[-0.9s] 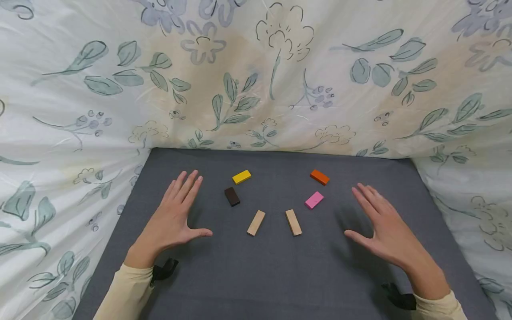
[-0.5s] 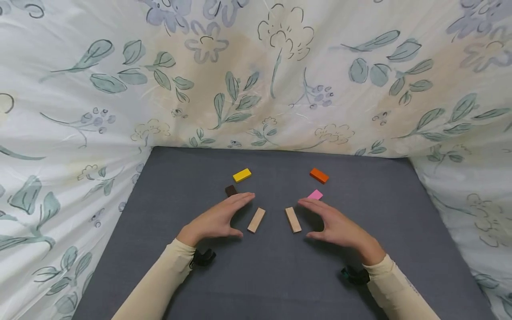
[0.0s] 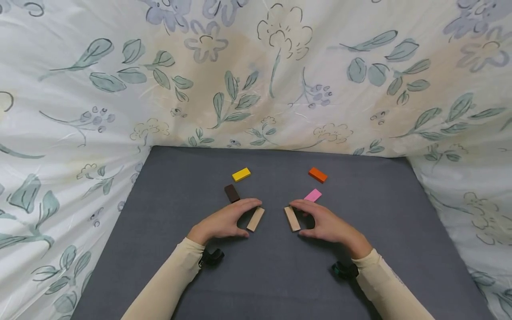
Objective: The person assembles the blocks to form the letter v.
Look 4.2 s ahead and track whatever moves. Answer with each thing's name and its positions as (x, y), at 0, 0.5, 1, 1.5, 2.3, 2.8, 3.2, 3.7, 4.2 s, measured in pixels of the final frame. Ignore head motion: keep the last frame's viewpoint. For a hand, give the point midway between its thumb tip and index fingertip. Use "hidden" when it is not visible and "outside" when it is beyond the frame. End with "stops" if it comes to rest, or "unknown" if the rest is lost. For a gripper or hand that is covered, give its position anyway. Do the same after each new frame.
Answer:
plain wooden block: (256, 219) (256, 220) (257, 220) (259, 219) (267, 220) (268, 220) (268, 220) (268, 220) (267, 216)
plain wooden block: (292, 219) (292, 219) (293, 219) (292, 220) (284, 220) stops
left hand: (257, 220) (259, 220) (261, 221) (263, 220) (271, 221) stops
right hand: (296, 220) (295, 219) (295, 219) (294, 222) (287, 223) stops

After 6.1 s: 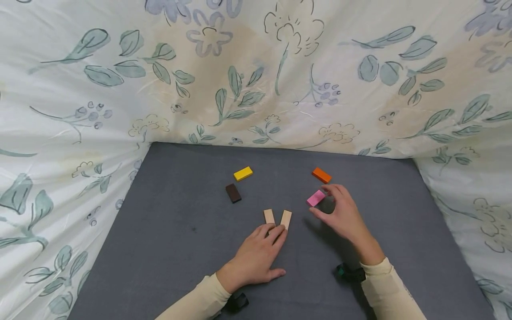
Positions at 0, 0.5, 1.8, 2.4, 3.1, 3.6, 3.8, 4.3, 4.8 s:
pink block: (316, 198) (315, 198) (316, 198) (311, 197) (300, 195) (294, 196) (293, 196) (290, 199) (290, 201)
right hand: (319, 200) (320, 197) (320, 200) (314, 199) (304, 196) (297, 197) (295, 198) (292, 201) (292, 202)

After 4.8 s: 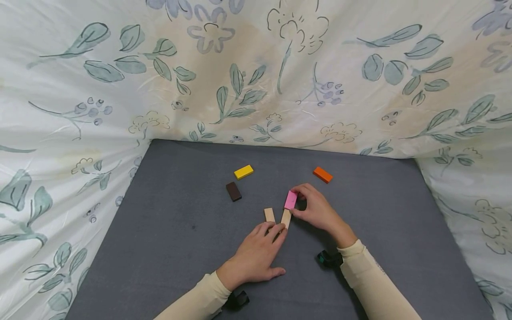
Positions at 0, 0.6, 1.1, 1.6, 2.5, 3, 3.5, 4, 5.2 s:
right hand: (293, 202) (292, 202) (292, 199) (293, 198) (323, 178) (332, 173) (332, 172) (330, 174) (325, 176)

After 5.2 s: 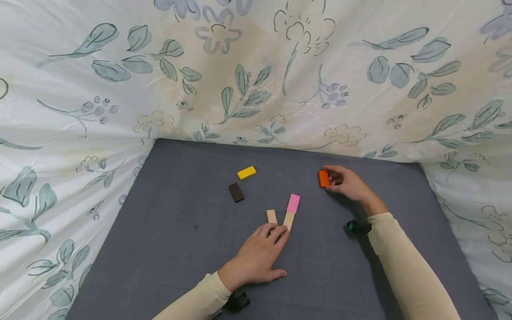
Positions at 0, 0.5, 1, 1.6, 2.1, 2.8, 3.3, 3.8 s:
orange block: (324, 179) (323, 180) (319, 179) (313, 178) (308, 178) (302, 183) (299, 186) (299, 186)
right hand: (328, 178) (326, 179) (321, 178) (315, 179) (311, 180) (305, 183) (302, 186) (300, 187)

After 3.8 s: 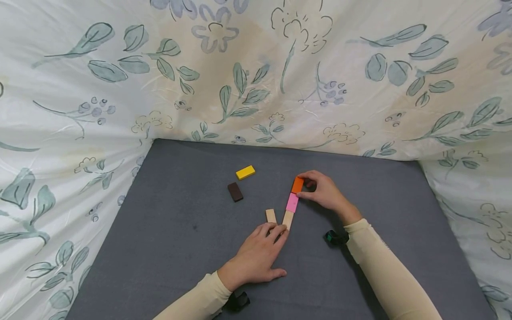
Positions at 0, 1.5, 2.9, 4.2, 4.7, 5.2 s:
right hand: (299, 186) (299, 187) (314, 187) (288, 230) (277, 241) (279, 242)

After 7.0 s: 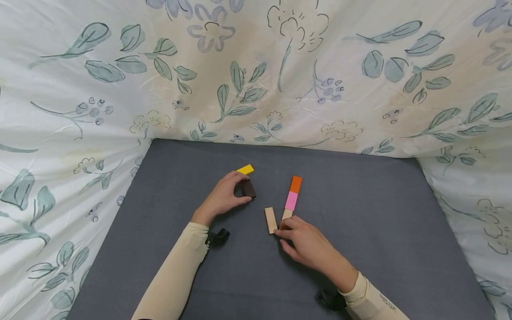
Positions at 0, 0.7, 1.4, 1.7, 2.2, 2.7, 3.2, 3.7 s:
dark brown block: (248, 188) (256, 188) (262, 190) (264, 192) (265, 195) stops
left hand: (251, 189) (259, 188) (265, 191) (267, 193) (269, 195) stops

